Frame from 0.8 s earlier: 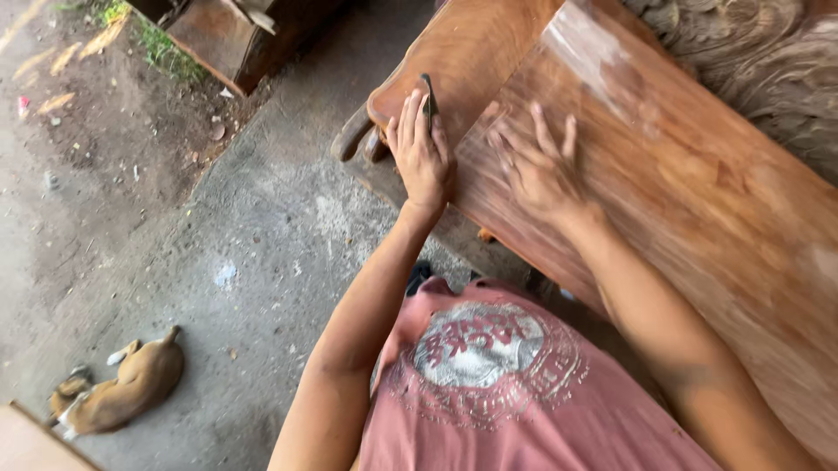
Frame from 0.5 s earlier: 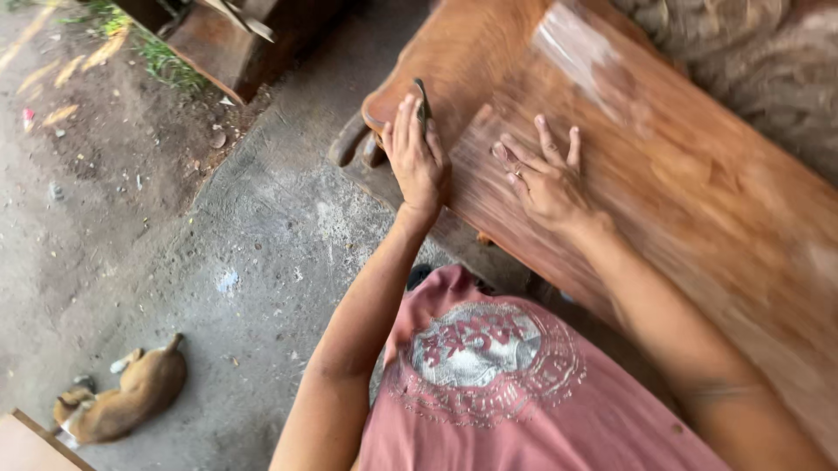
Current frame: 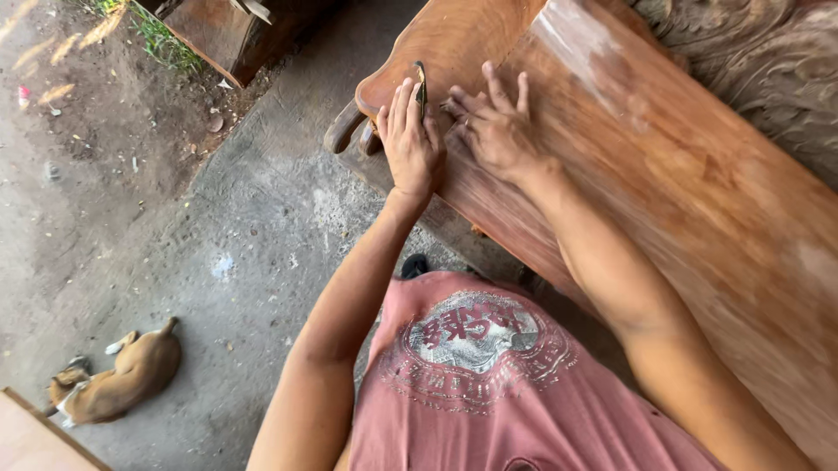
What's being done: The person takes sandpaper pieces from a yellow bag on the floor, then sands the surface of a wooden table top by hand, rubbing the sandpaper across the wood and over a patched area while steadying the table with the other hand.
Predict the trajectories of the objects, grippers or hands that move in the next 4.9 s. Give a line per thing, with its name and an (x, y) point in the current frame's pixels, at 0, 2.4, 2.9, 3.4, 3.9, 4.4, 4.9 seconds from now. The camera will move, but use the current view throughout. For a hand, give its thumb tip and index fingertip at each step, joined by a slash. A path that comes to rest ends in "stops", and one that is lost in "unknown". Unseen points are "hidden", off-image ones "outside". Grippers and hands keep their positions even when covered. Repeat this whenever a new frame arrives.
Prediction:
yellow-green sandpaper piece: (420, 86) (373, 156) (373, 156) (373, 156) (463, 95) (524, 212) (652, 235)
left hand: (428, 107)/(416, 76) outside (261, 407)/(328, 391) (371, 462)/(421, 418) (480, 133)/(450, 91) (502, 210)/(497, 201) (731, 332)/(785, 326)
right hand: (466, 132)/(451, 103) (550, 149)/(552, 150) (544, 146)/(555, 155) (542, 150)/(534, 133) (528, 135)/(523, 112) (536, 140)/(530, 121) (534, 141)/(529, 120)

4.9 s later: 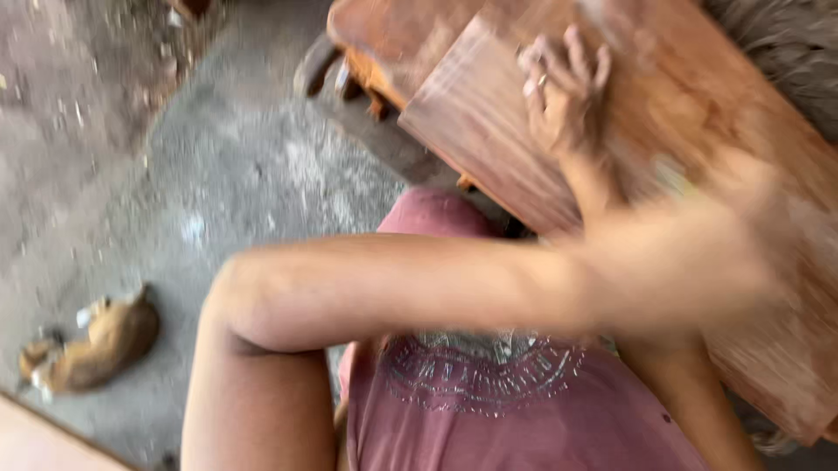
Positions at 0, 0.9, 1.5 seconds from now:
yellow-green sandpaper piece: (672, 178) outside outside
left hand: (748, 280)/(808, 273) (425, 19)/outside (417, 9)/outside
right hand: (532, 79)/(527, 54) (489, 73)/(481, 50) (472, 46)/(465, 24)

